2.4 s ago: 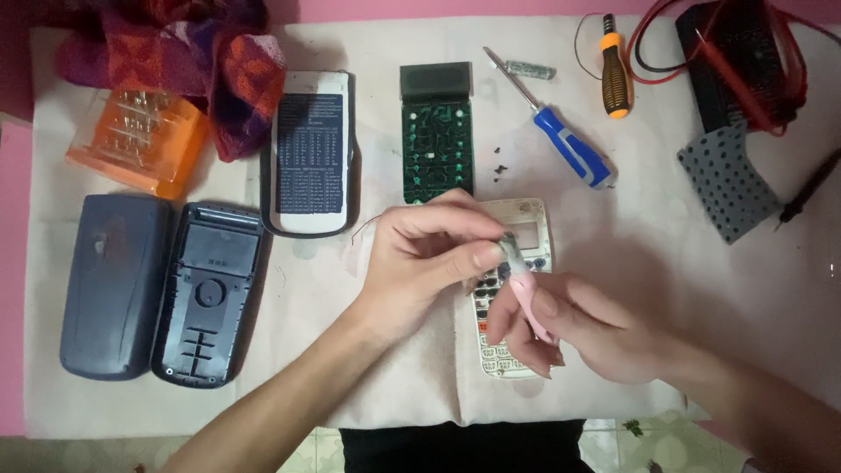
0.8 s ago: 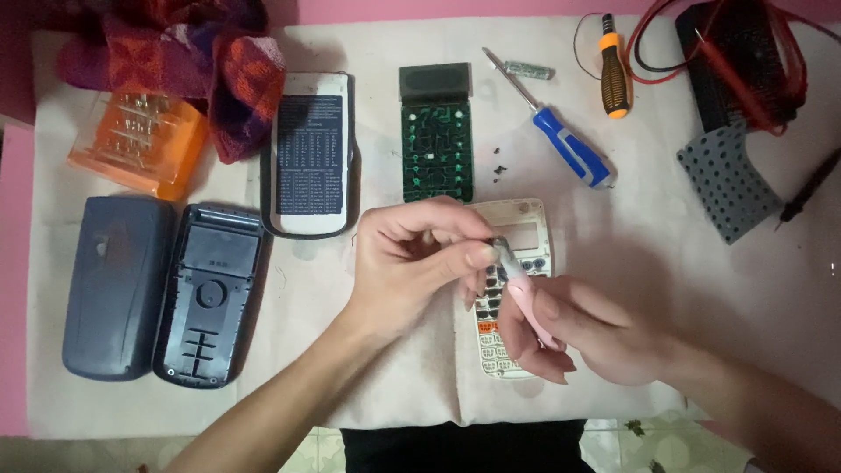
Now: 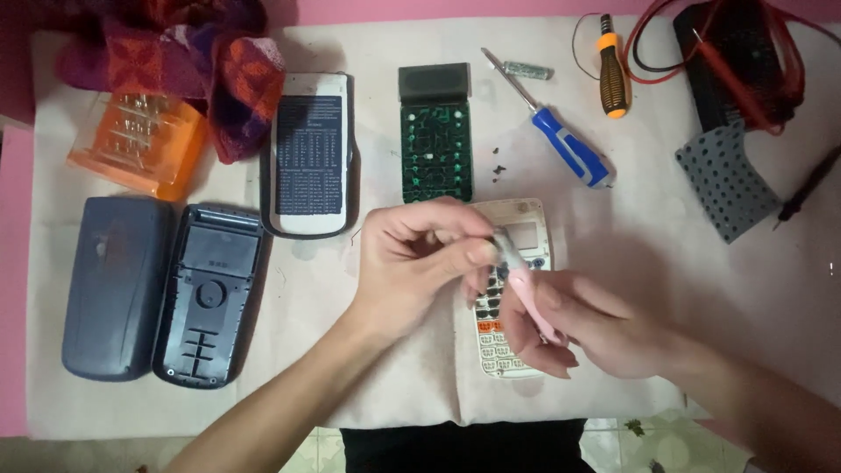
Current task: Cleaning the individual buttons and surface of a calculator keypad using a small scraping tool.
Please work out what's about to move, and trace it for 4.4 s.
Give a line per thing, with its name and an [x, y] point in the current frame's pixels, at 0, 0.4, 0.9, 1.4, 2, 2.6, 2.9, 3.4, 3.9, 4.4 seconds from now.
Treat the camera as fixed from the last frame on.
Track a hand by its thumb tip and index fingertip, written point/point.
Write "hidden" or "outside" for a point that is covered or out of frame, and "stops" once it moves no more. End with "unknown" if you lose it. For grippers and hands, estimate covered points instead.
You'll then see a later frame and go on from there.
pink-handled scraping knife: [522, 284] [528, 279] [527, 270] [524, 262] [614, 275] [608, 294] [600, 288] [582, 287] [509, 325] [512, 328]
small black calculator button: [494, 242] [485, 229] [509, 239] [509, 232] [530, 246] [535, 255] [528, 255] [520, 260] hidden hidden
left hand: [491, 252]/[492, 234] [477, 230]/[490, 229] [505, 252]/[504, 236] [506, 245]/[503, 225] [514, 246]/[525, 254] [521, 252]/[540, 259] [514, 250]/[521, 237] [513, 262]/[519, 259] [465, 193]/[469, 220] [459, 197]/[471, 216]
right hand: [529, 282]/[523, 350] [541, 282]/[528, 349] [532, 264]/[524, 338] [534, 264]/[522, 335] [533, 251]/[553, 232] [542, 261]/[553, 242] [541, 259]/[541, 241] [545, 250]/[534, 252] [506, 281]/[499, 315] [482, 303]/[486, 300]

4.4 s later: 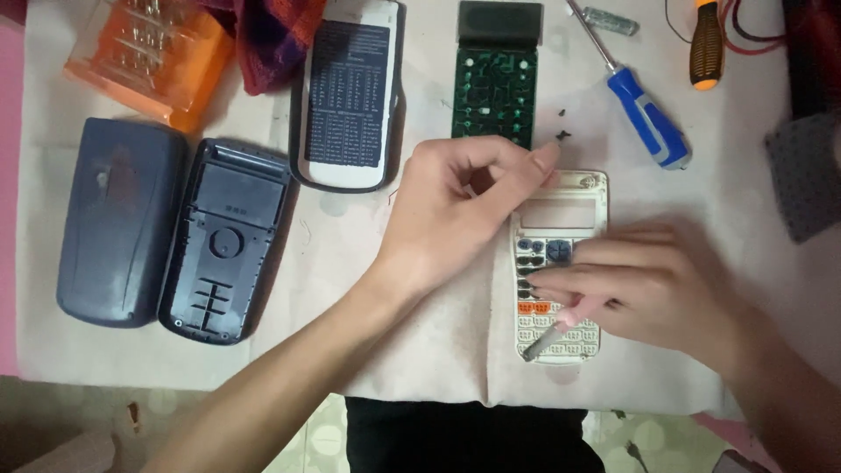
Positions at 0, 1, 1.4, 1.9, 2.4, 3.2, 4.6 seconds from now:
pink-handled scraping knife: [569, 318] [589, 319] [578, 320] [573, 307] [572, 312] [559, 315] [738, 206]
left hand: [548, 165]/[555, 189] [550, 164]/[553, 200] [555, 173]/[554, 203] [558, 171]/[547, 214] [558, 168]/[550, 214] [555, 168]/[547, 209] [619, 300]/[641, 217]
right hand: [536, 287]/[542, 284] [579, 277]/[554, 289] [562, 277]/[543, 292] [549, 279]/[548, 291] [549, 281]/[542, 278] [524, 309]/[550, 283] [673, 256]/[667, 245]

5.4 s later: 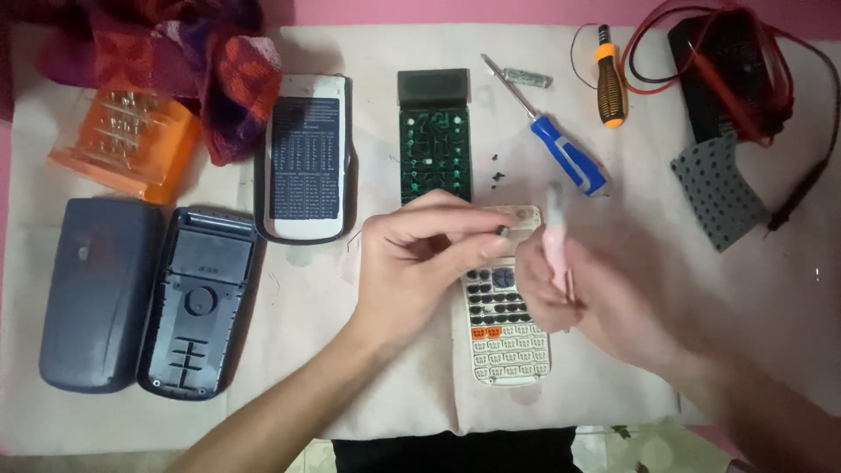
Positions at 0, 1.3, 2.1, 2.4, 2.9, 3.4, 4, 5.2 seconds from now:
pink-handled scraping knife: [556, 242] [517, 278] [573, 300] [565, 312] [613, 292] [567, 200] [506, 196] [624, 214]
small black calculator button: [502, 231] [495, 243] [442, 202] [451, 219] [424, 195] [453, 143] [478, 139] [481, 164]
left hand: [507, 248]/[505, 218] [499, 254]/[492, 245] [430, 205]/[455, 204] [443, 223]/[466, 217] [414, 199]/[434, 194] [438, 141]/[472, 142] [477, 138]/[503, 137] [468, 158]/[498, 169]
right hand: [560, 236]/[553, 289] [536, 280]/[532, 330] [584, 292]/[587, 349] [591, 305]/[584, 355] [683, 276]/[631, 335] [577, 195]/[573, 255] [524, 199]/[496, 203] [538, 229]/[562, 172]

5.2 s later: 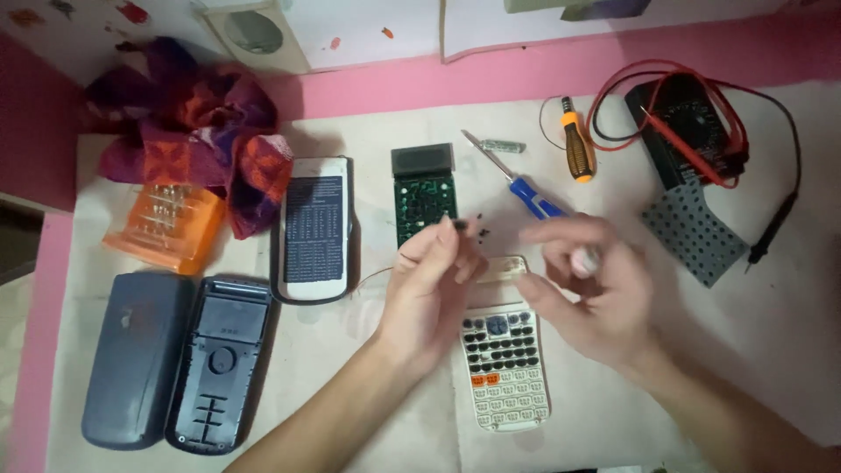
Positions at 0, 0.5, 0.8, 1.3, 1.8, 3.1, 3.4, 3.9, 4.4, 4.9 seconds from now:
pink-handled scraping knife: [583, 263] [588, 299] [596, 299] [608, 259] [579, 309] [507, 354] [525, 349] [526, 370] [513, 408] [492, 421]
small black calculator button: [460, 225] [510, 267] [522, 268] [520, 252] [524, 257] hidden hidden hidden hidden hidden
left hand: [447, 221]/[475, 228] [499, 265]/[509, 272] [510, 268]/[520, 272] [507, 263]/[517, 249] [491, 235]/[502, 282] [416, 185]/[465, 208] [415, 185]/[461, 212] stops
right hand: [512, 278]/[528, 229] [510, 273]/[517, 252] [516, 275]/[531, 254] [526, 258]/[540, 247] [559, 238]/[524, 247] [488, 361]/[483, 343] [511, 354]/[500, 347] [519, 361]/[492, 361] [545, 367]/[494, 356] [468, 416]/[487, 359]

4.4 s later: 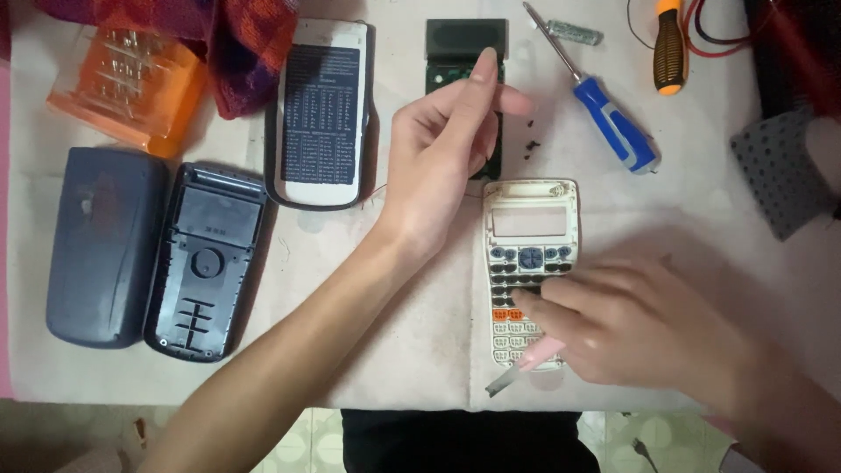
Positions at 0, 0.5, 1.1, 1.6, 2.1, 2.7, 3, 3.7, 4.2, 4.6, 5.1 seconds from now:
pink-handled scraping knife: [539, 352] [517, 364] [510, 366] [564, 320] [571, 324] [561, 315] [548, 312] [686, 155] [642, 174] [632, 182] [616, 181]
small black calculator button: hidden hidden hidden hidden hidden hidden hidden [633, 199] [604, 189] [612, 197] [609, 175]
left hand: [486, 61]/[533, 113] [485, 65]/[530, 115] [488, 69]/[529, 108] [489, 62]/[534, 117] [487, 61]/[531, 111] [489, 63]/[535, 109] [485, 59]/[533, 114] [590, 194]/[602, 147] [600, 199]/[611, 160] [609, 206]/[618, 171] [592, 189]/[592, 158]
right hand: [581, 313]/[525, 295] [489, 356]/[519, 298] [546, 336]/[513, 310] [584, 292]/[544, 296] [583, 287]/[532, 297] [548, 304]/[541, 298] [537, 307]/[543, 293] [641, 199]/[601, 199] [597, 202]/[602, 210] [612, 189]/[597, 215] [587, 188]/[589, 218]

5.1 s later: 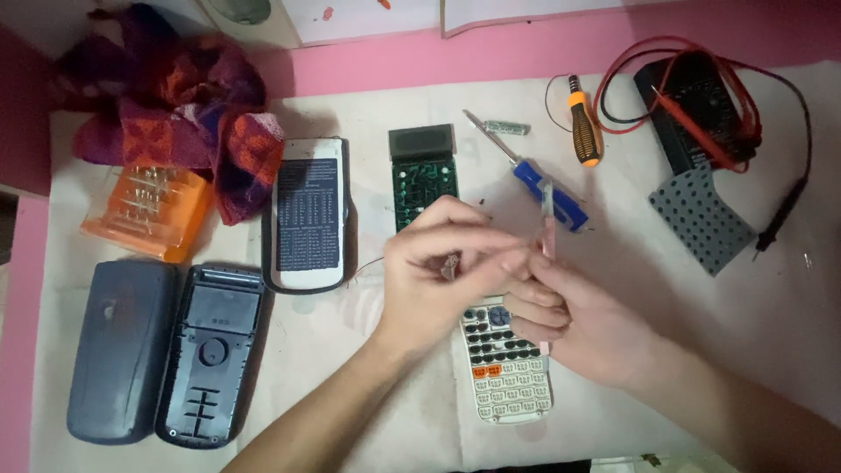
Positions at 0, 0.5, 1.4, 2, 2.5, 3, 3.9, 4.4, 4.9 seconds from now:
pink-handled scraping knife: [548, 244] [528, 271] [518, 262] [516, 271] [521, 263] [518, 270] [519, 261] [525, 262] [609, 258]
small black calculator button: [530, 246] [495, 227] [499, 230] [495, 232] [462, 210] [489, 230] [499, 233] [484, 222] [535, 262]
left hand: [519, 257]/[513, 234] [493, 234]/[492, 220] [501, 237]/[496, 230] [495, 240]/[490, 230] [458, 214]/[464, 230] [484, 235]/[498, 231] [498, 245]/[501, 237] [483, 232]/[486, 227] [534, 280]/[536, 272]
right hand: [527, 252]/[532, 277] [536, 265]/[534, 318] [521, 258]/[526, 310] [518, 269]/[531, 322] [528, 259]/[534, 315] [521, 267]/[527, 313] [527, 265]/[524, 319] [530, 258]/[520, 316] [540, 260]/[538, 240]

